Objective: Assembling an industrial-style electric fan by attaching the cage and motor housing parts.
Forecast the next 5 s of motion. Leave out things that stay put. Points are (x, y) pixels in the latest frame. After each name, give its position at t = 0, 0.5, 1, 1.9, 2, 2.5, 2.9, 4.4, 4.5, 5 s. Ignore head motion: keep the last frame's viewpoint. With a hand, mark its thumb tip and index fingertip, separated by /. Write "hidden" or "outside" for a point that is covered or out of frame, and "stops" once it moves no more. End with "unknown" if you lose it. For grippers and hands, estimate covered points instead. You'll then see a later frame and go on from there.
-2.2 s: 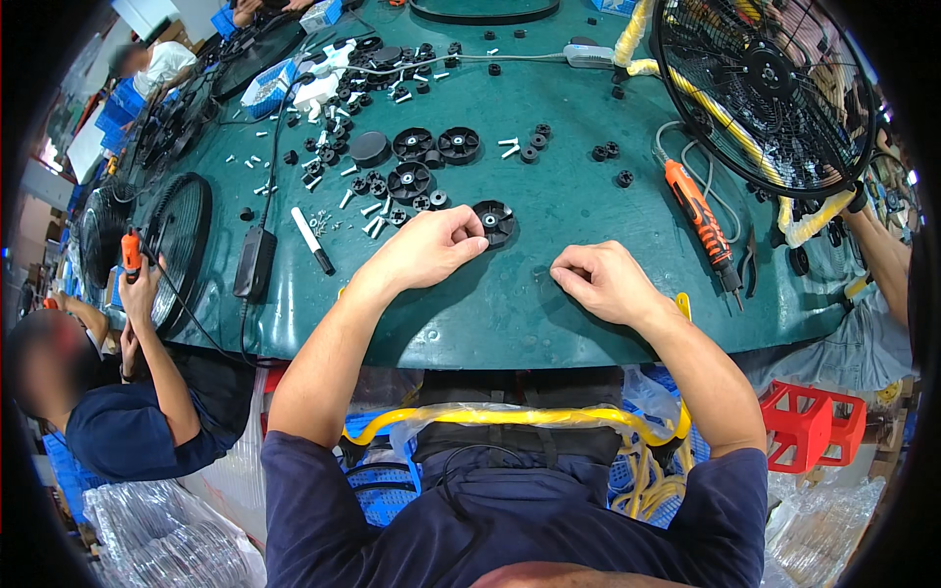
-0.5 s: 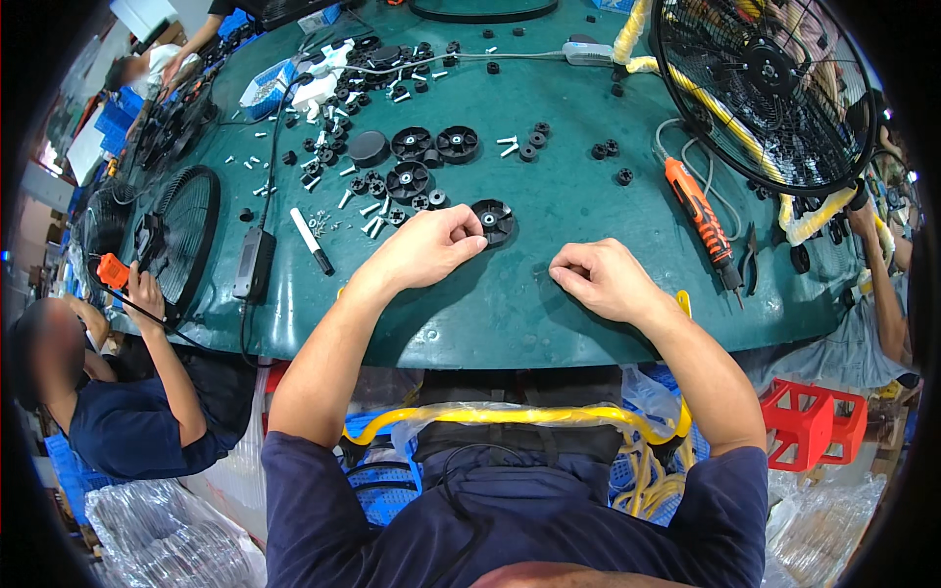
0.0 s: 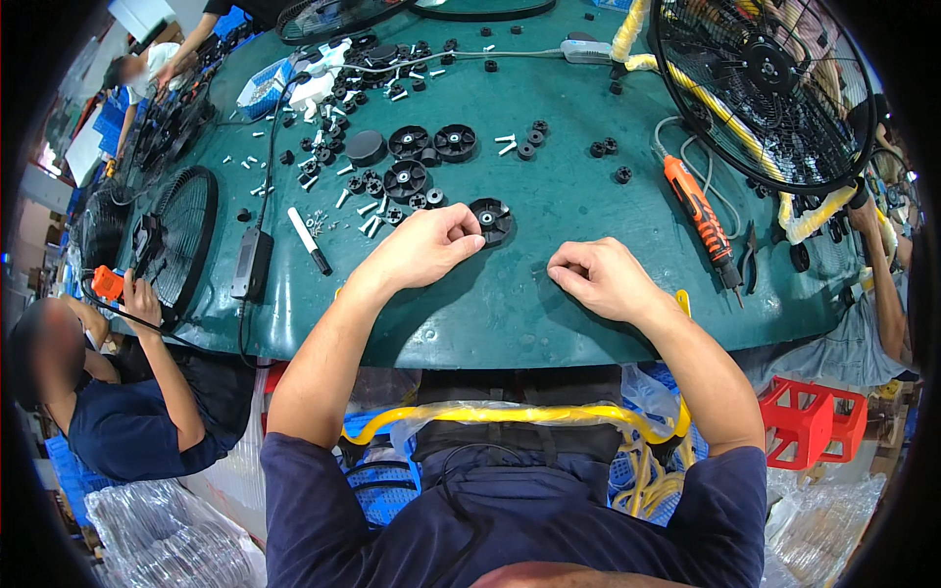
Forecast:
black wire fan cage with motor: (341, 15) (341, 15) (341, 15) (341, 15) (341, 15) (454, 68) (415, 34) (531, 268) (532, 267) (520, 267)
yellow tubular fan stand: (513, 415) (513, 415) (513, 415) (513, 415) (513, 415) (505, 408) (504, 407) (528, 387) stops
left hand: (478, 242)/(472, 239) (478, 242)/(472, 239) (478, 243)/(473, 238) (412, 253)/(417, 221) (358, 260)/(359, 229) (337, 317)/(328, 307) (337, 317)/(331, 311) (391, 383)/(406, 364) (386, 378)/(406, 366) (370, 359)/(410, 359)
right hand: (560, 274)/(560, 271) (559, 273)/(559, 270) (560, 273)/(560, 270) (591, 123)/(586, 102) (598, 94)/(590, 69) (559, 63)/(593, 67) outside/(620, 15) (554, 37)/(561, 55) (577, 44)/(582, 60) (721, 208)/(704, 212)

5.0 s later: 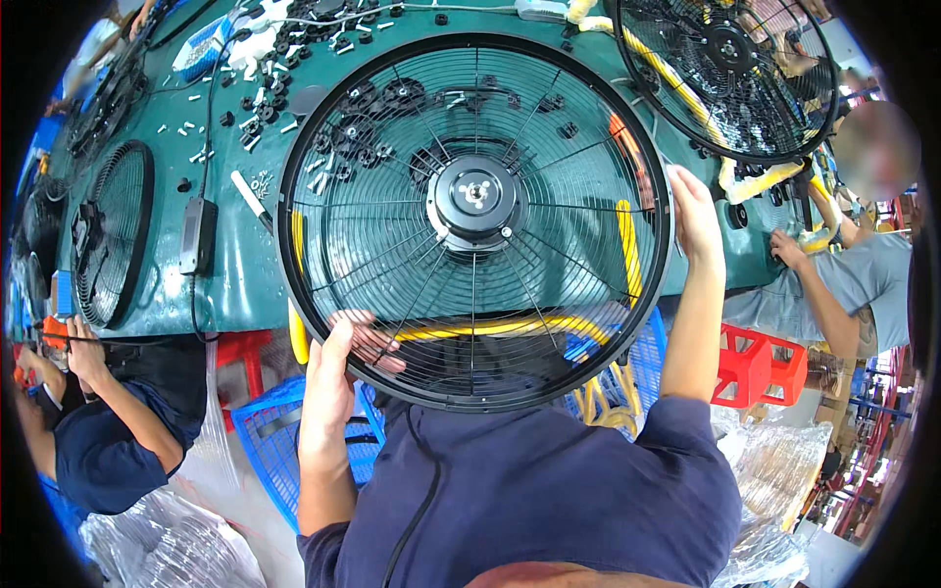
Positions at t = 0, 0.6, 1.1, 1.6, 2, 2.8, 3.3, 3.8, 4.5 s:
silver bolt: hidden hidden hidden hidden (310, 111) (361, 174) (306, 169) (291, 201) (290, 222)
small black spacer: hidden hidden hidden hidden hidden (299, 136) (288, 166) (275, 208) (276, 222)
left hand: (333, 319)/(368, 314) (303, 328)/(297, 307) (299, 342)/(296, 306) (288, 127)/(282, 121) (297, 125)/(301, 117) (306, 143)/(296, 128) (291, 194)/(291, 175) (274, 212)/(273, 197) (269, 230)/(269, 205)
right hand: (666, 168)/(649, 170) (633, 271)/(635, 247) (642, 287)/(641, 279) (678, 259)/(679, 239) (539, 191)/(526, 134) (382, 180)/(382, 169) (322, 173)/(324, 159) (305, 199)/(301, 187) (296, 221)/(298, 217)

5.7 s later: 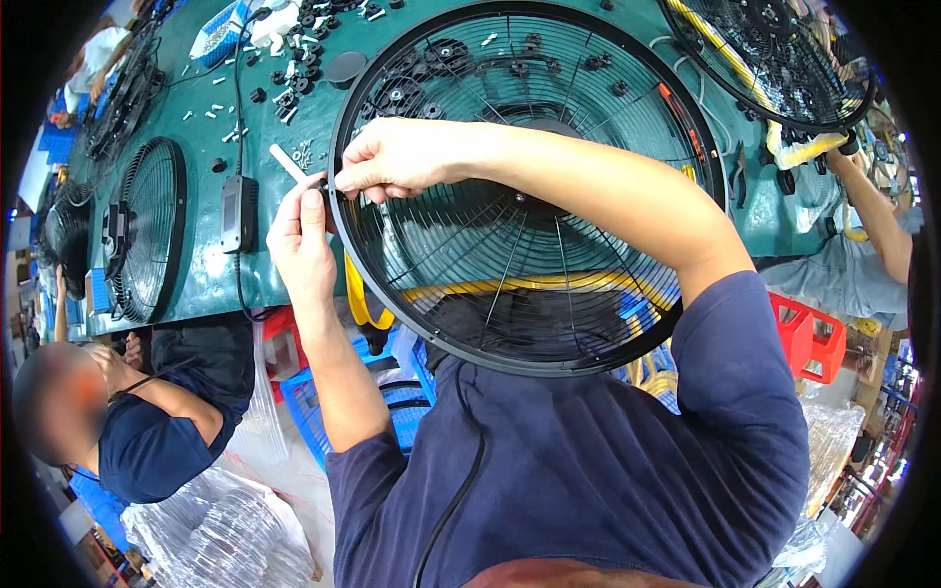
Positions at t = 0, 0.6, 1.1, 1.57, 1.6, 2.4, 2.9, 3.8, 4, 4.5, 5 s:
black wire fan cage with motor: (526, 188) (528, 191) (528, 192) (527, 193) (527, 193) (527, 185) (528, 181) (548, 197) (551, 193) (552, 198) (542, 200)
yellow tubular fan stand: (515, 284) (515, 284) (515, 284) (515, 284) (515, 284) (498, 287) (504, 294) (523, 289) (526, 288) (527, 277) (484, 283)
silver bolt: (332, 185) hidden hidden hidden hidden (321, 203) hidden hidden hidden hidden hidden
small black spacer: (322, 187) hidden hidden (319, 187) (318, 189) (330, 201) (332, 216) hidden hidden hidden (348, 233)
left hand: (308, 188)/(325, 177) (311, 192)/(319, 173) (316, 196)/(321, 176) (302, 192)/(320, 177) (302, 191)/(319, 179) (346, 285)/(332, 263) (350, 291)/(339, 259) (348, 108)/(343, 96) (378, 92)/(369, 80) (365, 92)/(358, 86) (306, 216)/(295, 200)
right hand: (340, 186)/(366, 196) (340, 183)/(361, 190) (342, 189)/(358, 207) (343, 174)/(329, 147) (342, 180)/(322, 158) (351, 198)/(320, 191) (345, 210)/(312, 210) (367, 235)/(351, 236) (364, 235)/(347, 236) (362, 237)/(344, 235) (369, 225)/(343, 226)

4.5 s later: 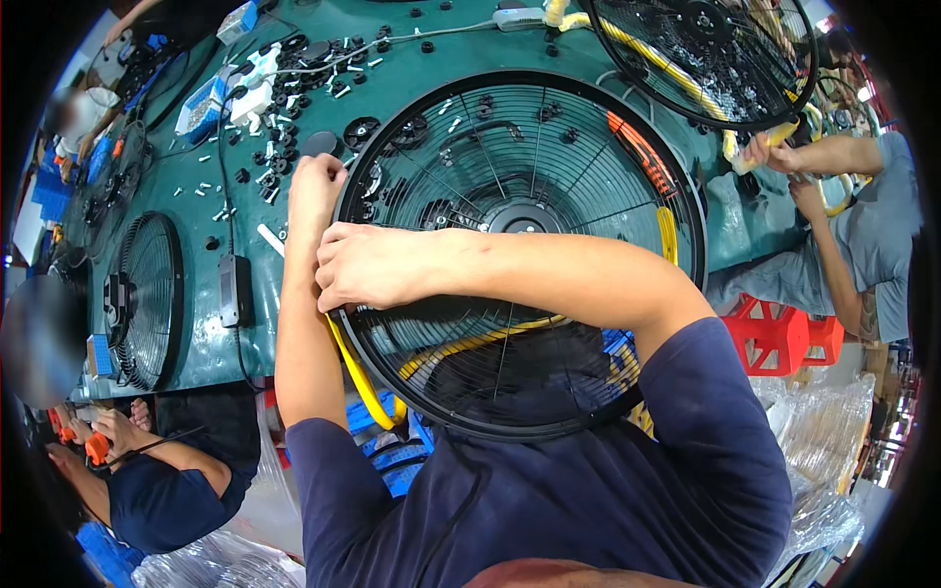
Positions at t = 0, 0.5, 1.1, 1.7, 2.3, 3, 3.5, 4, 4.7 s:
yellow tubular fan stand: (500, 331) (464, 342) (468, 343) (479, 345) (484, 341) stops
round black plastic knob: hidden (304, 285) (315, 319) (314, 314) stops
left hand: (339, 169)/(332, 164) (297, 292)/(285, 277) (330, 331)/(325, 328) (311, 328)/(312, 326) (322, 323)/(298, 304) (299, 317)/(299, 294) (306, 323)/(300, 318) (312, 318)/(292, 288) (282, 313)/(288, 291)
right hand: (349, 309)/(333, 308) (354, 298)/(331, 300) (358, 299)/(326, 298) (357, 296)/(329, 293) stops

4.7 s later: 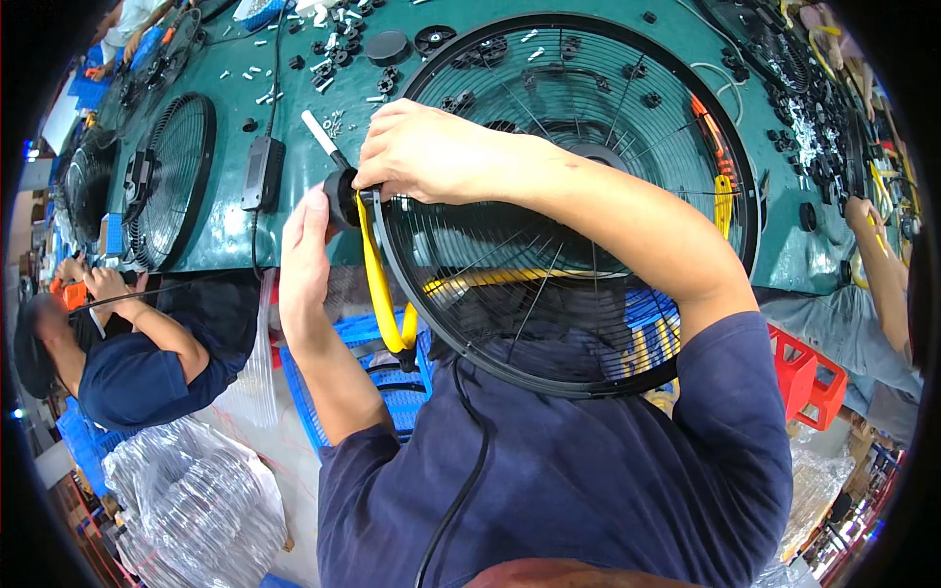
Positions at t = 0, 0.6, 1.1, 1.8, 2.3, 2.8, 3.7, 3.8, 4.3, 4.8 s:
yellow tubular fan stand: (518, 275) (515, 275) (515, 273) (392, 306) (663, 291) stops
small black spacer: (368, 197) (368, 198) (367, 196) (371, 195) (382, 181) (382, 181) hidden hidden hidden hidden
silver bolt: hidden hidden hidden hidden hidden hidden outside (655, 47) (731, 189) hidden
small black spacer: hidden hidden hidden hidden hidden hidden (772, 185) (758, 197) (738, 195) (738, 192)
left hand: (307, 198)/(320, 179) (328, 199)/(335, 171) (330, 194)/(336, 166) (333, 190)/(344, 162) (387, 100)/(370, 94) (358, 85)/(355, 85) outside (640, 50)/(645, 34) (724, 194)/(728, 188) (736, 188)/(758, 160)
right hand: (387, 195)/(361, 183) (391, 196)/(364, 184) (392, 196)/(366, 185) (393, 195)/(364, 183) (383, 108)/(373, 102) (398, 86)/(390, 80) (783, 182)/(767, 166) (774, 197)/(755, 178) (749, 195)/(736, 180) (748, 187)/(731, 192)

